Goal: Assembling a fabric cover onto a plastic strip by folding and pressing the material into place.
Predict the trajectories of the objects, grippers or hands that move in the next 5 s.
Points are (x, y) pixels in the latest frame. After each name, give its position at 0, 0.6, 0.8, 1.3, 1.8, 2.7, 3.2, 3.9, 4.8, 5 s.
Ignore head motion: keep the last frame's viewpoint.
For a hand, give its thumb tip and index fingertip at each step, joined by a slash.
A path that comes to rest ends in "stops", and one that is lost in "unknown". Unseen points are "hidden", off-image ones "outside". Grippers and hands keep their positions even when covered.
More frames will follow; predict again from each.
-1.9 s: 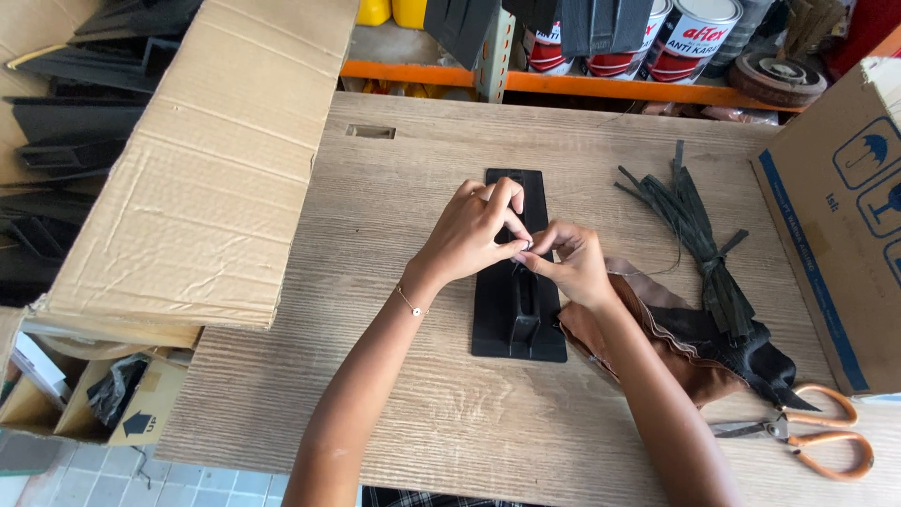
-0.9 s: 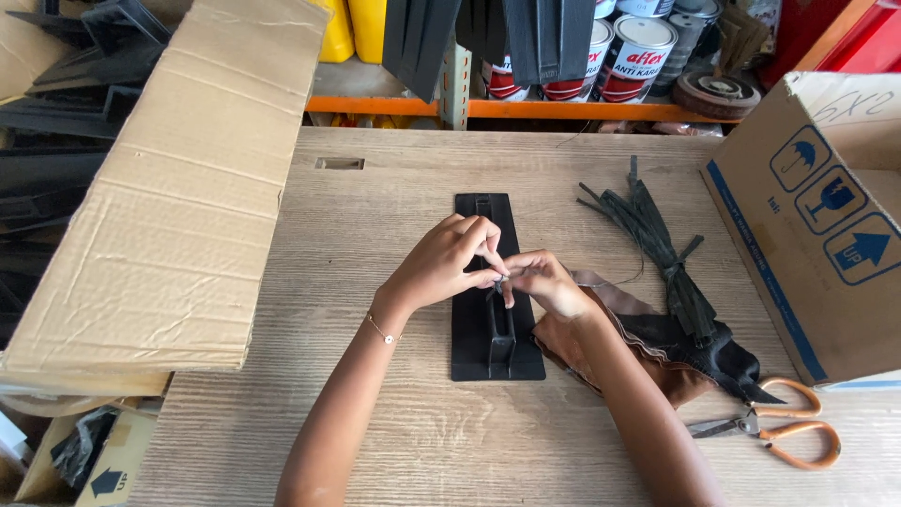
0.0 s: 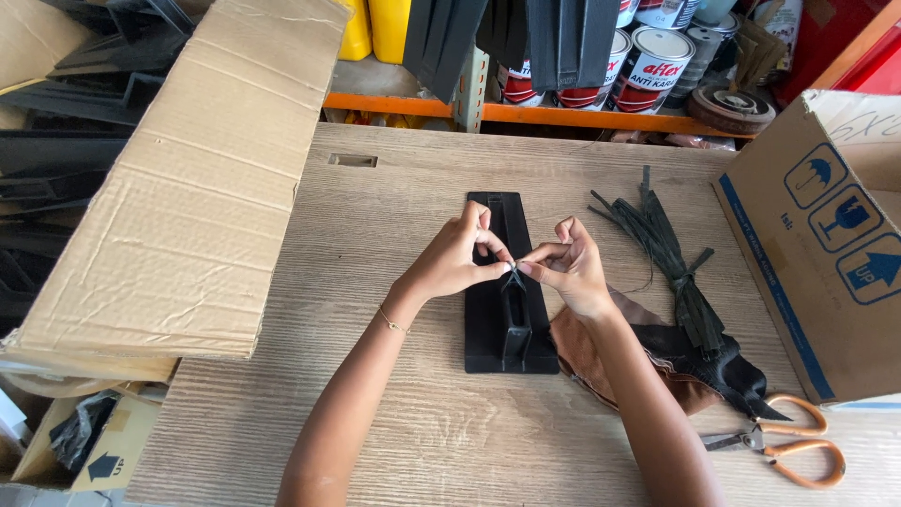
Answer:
left hand: (506, 269)/(491, 234) (500, 269)/(484, 226) (501, 262)/(482, 224) (507, 261)/(476, 223) (507, 260)/(474, 223) (507, 259)/(484, 227) (510, 259)/(480, 223) (514, 256)/(487, 218) (524, 268)/(523, 255) (523, 266)/(519, 260)
right hand: (520, 269)/(563, 238) (508, 261)/(557, 242) (512, 253)/(555, 245) (530, 250)/(538, 226) (517, 264)/(546, 223) (526, 255)/(565, 244) (524, 253)/(557, 237) (530, 253)/(548, 254) stops

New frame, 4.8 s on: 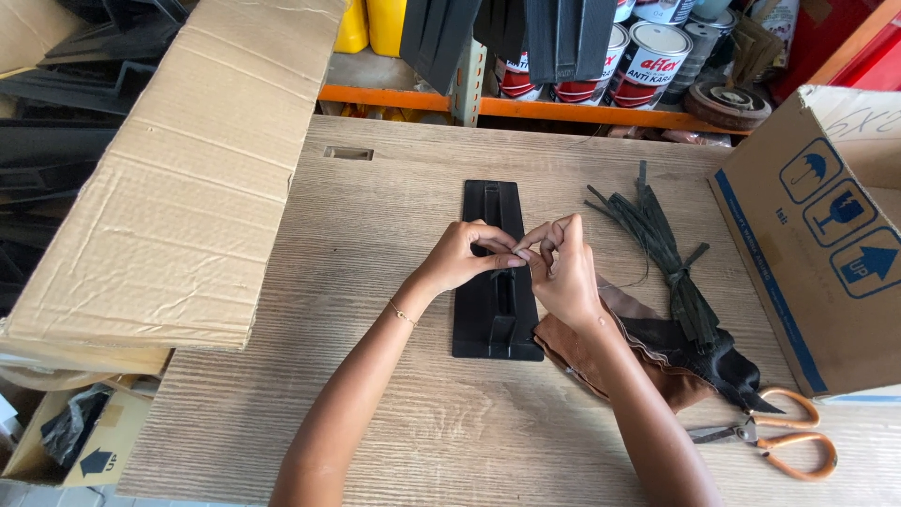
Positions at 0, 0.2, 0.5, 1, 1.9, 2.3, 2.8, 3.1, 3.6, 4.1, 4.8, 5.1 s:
short dark raffia tie: (518, 256) (517, 257) (517, 256) (516, 254) (509, 265) (515, 286) (504, 347) hidden hidden hidden hidden (485, 375)
left hand: (523, 266)/(522, 252) (522, 264)/(517, 257) (519, 265)/(511, 261) (516, 266)/(509, 259) (510, 272)/(505, 266) (516, 307)/(514, 276) (521, 289)/(529, 262) (562, 320)/(541, 276) (555, 309)/(546, 256) (557, 307)/(545, 258) (543, 298)/(538, 288) (478, 382)/(464, 395)
right hand: (525, 248)/(551, 245) (523, 252)/(548, 249) (524, 246)/(552, 245) (517, 249)/(553, 243) (512, 271)/(538, 254) (521, 291)/(527, 282) (496, 379)/(498, 363) (497, 375)/(510, 355) (498, 384)/(495, 369) (480, 408)/(486, 379) (494, 389)/(488, 367) (508, 383)/(473, 368)

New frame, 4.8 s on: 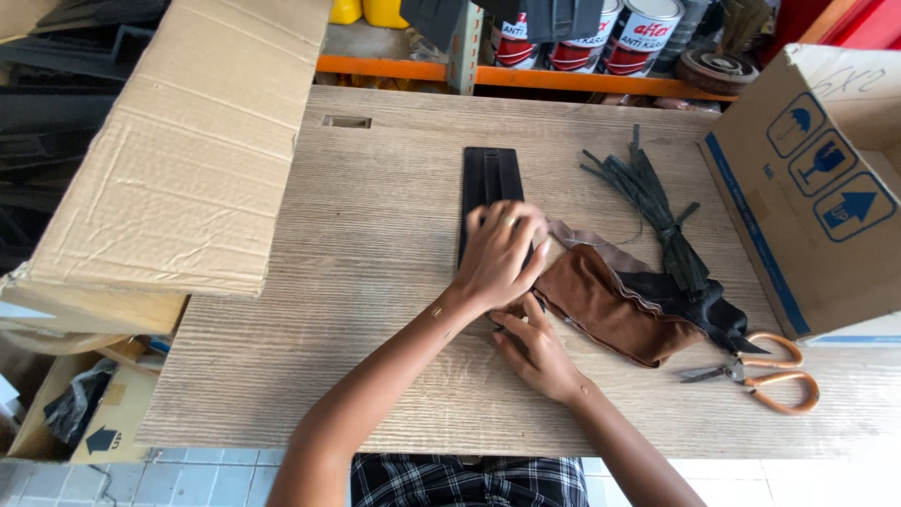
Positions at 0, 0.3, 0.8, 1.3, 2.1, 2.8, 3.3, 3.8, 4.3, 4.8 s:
black plastic trowel: (496, 225) (495, 237) (489, 249) (515, 257) outside outside outside outside outside outside
short dark raffia tie: hidden (490, 320) (477, 311) (511, 179) outside outside outside outside outside outside
left hand: (543, 247)/(538, 237) (483, 328)/(469, 340) (498, 331)/(478, 306) (520, 213)/(496, 212) outside outside outside outside outside outside
right hand: (497, 336)/(491, 317) (511, 326)/(478, 311) (481, 313)/(478, 317) (522, 169)/(515, 176) outside outside outside outside outside outside

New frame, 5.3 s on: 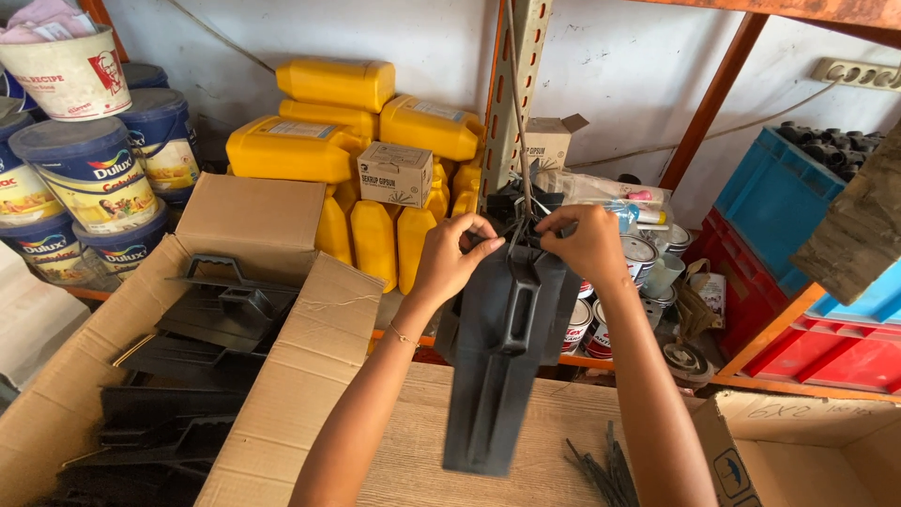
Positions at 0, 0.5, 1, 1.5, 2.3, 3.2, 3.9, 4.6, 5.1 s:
black plastic trowel: (500, 352) (475, 379) stops
black plastic trowel with yellow edge: hidden hidden (142, 417) (163, 417) (132, 425) (185, 418) outside outside outside
left hand: (503, 240)/(495, 237) (444, 299)/(430, 252) (181, 437)/(149, 432) (147, 431)/(174, 445) (111, 434)/(144, 441) (246, 440)/(210, 424) outside outside outside
right hand: (547, 239)/(538, 230) (512, 271)/(521, 242) (203, 436)/(190, 412) (187, 442)/(219, 402) (115, 472)/(146, 466) (242, 458)/(244, 413) outside outside outside

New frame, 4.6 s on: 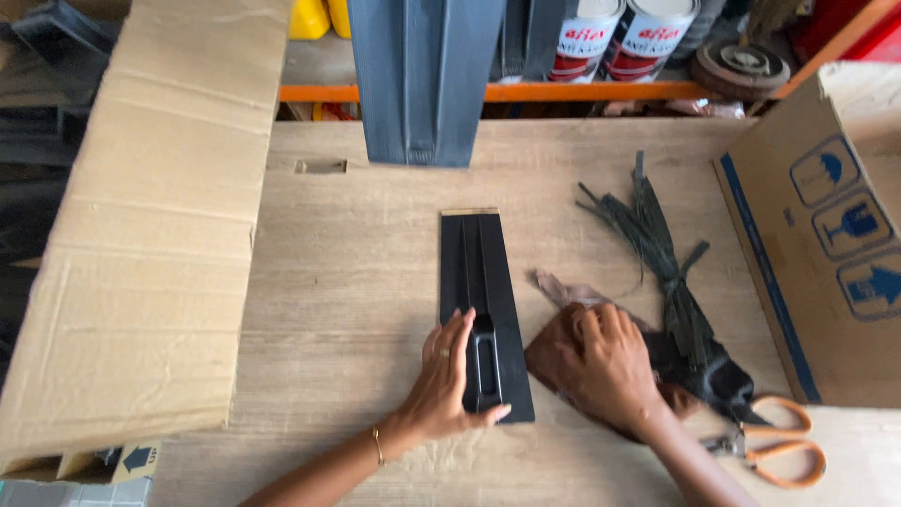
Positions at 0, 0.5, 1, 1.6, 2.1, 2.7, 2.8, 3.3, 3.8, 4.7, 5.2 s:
black plastic trowel with yellow edge: (481, 318) (481, 339) (477, 348) (471, 352) (469, 354) (468, 356) (465, 358) (462, 365) (464, 362) (463, 364) (466, 352)
brown and black cloth: (633, 362) (606, 402) (633, 417) (630, 380) (598, 446) (603, 420) (591, 453) (597, 421) (591, 468) (568, 489) (577, 456)
left hand: (508, 412)/(469, 319) (506, 416)/(499, 332) (502, 414)/(497, 341) (500, 416)/(492, 342) (498, 418)/(495, 340) (492, 420)/(493, 345) (492, 424)/(490, 346) (492, 420)/(491, 341) (492, 418)/(492, 339) (486, 423)/(487, 345) (491, 411)/(488, 336)
right hand: (564, 347)/(582, 326) (565, 336)/(571, 322) (567, 370)/(564, 366) (550, 321)/(559, 294) (510, 454)/(490, 431) (497, 402)/(496, 341) (492, 463)/(482, 393) (498, 407)/(501, 339) (492, 495)/(483, 417) outside/(466, 493) (498, 468)/(481, 455)

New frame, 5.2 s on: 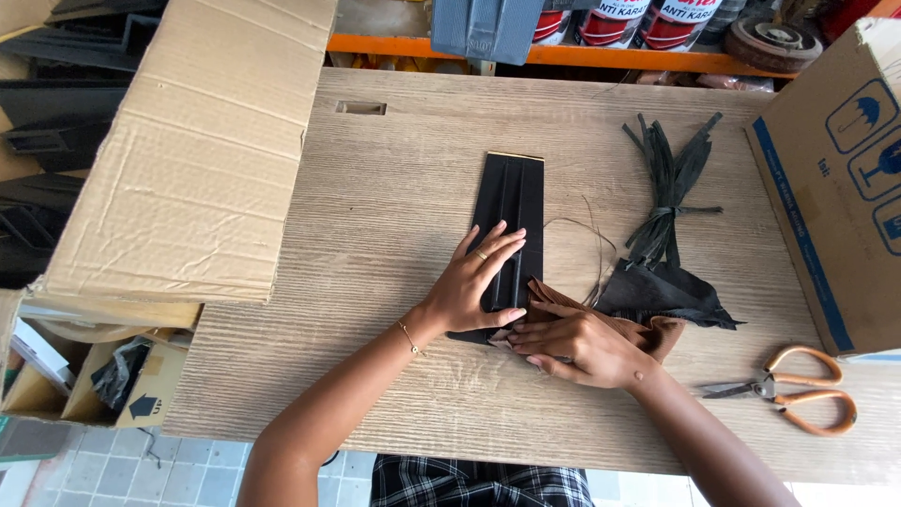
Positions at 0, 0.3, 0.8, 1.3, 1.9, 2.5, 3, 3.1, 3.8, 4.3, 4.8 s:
brown and black cloth: (622, 314) (654, 306) (653, 301) (631, 253) (641, 268) (622, 246) (636, 260) (646, 271) (628, 244) (633, 258) (634, 259)
right hand: (530, 362)/(512, 354) (549, 345)/(543, 326) (539, 311)/(525, 280) (540, 205)/(535, 180) (538, 227)/(532, 200) (523, 192)/(527, 166) (526, 203)/(525, 193) (524, 234)/(529, 227) (536, 183)/(528, 172) (529, 224)/(521, 200) (530, 220)/(524, 197)

